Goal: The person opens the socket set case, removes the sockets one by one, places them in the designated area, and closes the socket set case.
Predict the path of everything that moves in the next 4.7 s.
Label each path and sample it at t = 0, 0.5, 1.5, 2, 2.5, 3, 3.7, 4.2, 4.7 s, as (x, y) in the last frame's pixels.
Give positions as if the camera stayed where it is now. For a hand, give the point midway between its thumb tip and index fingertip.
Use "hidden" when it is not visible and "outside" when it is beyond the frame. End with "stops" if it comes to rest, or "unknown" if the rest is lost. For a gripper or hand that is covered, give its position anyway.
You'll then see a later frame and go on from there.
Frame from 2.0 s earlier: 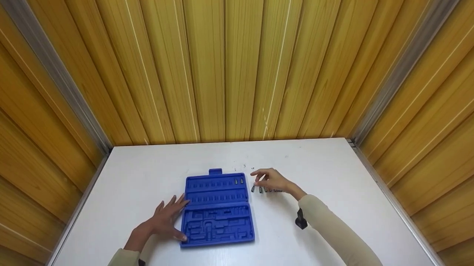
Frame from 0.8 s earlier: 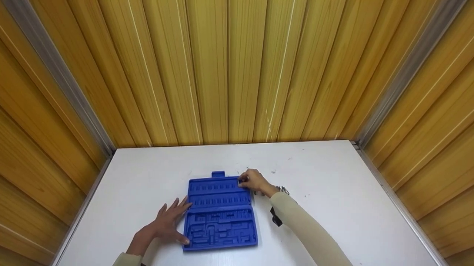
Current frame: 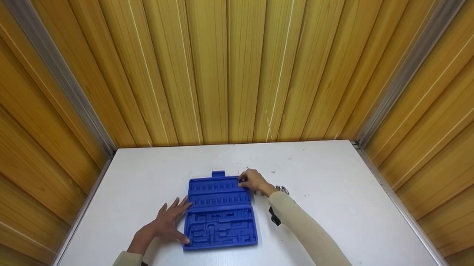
small metal bit socket: (239, 182) (239, 181) (244, 180) (251, 181) (264, 180) (276, 181) (290, 186) (290, 190) (287, 190)
right hand: (243, 185) (243, 185) (248, 182) (254, 181) (267, 181) (279, 184) (293, 188) (293, 193) (291, 193)

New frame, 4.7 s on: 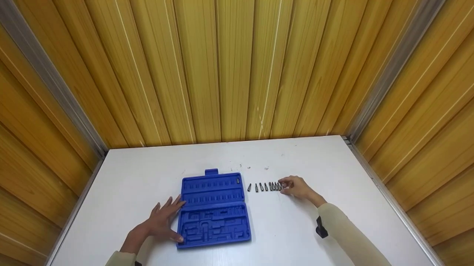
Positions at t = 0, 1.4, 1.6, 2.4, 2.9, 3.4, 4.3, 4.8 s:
small metal bit socket: (238, 180) (238, 180) (238, 180) (239, 179) (238, 178) (238, 177) (244, 175) (255, 175)
right hand: (284, 189) (246, 174) (243, 176) (241, 181) (241, 182) (241, 181) (248, 176) (258, 177)

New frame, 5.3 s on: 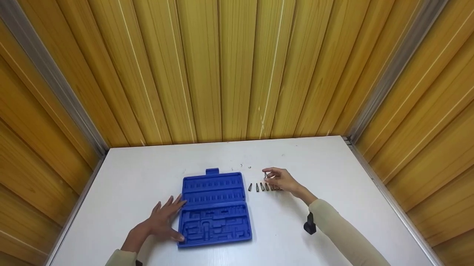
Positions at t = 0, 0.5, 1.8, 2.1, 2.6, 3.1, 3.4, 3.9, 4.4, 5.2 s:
blue plastic socket set case: (215, 208) (215, 208) (215, 208) (215, 208) (215, 208) (215, 208) (215, 208) (215, 207) (214, 206) (211, 194)
small metal bit socket: (266, 176) (278, 177) (285, 186) stops
left hand: (189, 221) (188, 221) (188, 221) (189, 221) (188, 222) (189, 216) (186, 198) (185, 196) (182, 192) (185, 176)
right hand: (268, 178) (281, 179) (288, 188) (287, 188) (287, 185) (268, 187) (255, 191) (248, 193) (247, 186) (247, 174)

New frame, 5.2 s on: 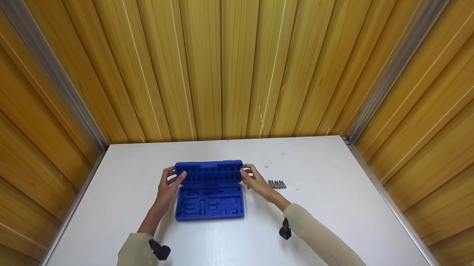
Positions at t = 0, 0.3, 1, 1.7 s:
left hand: (184, 172) (182, 175) (192, 201) unknown
right hand: (245, 171) (246, 173) (241, 198) (223, 191)

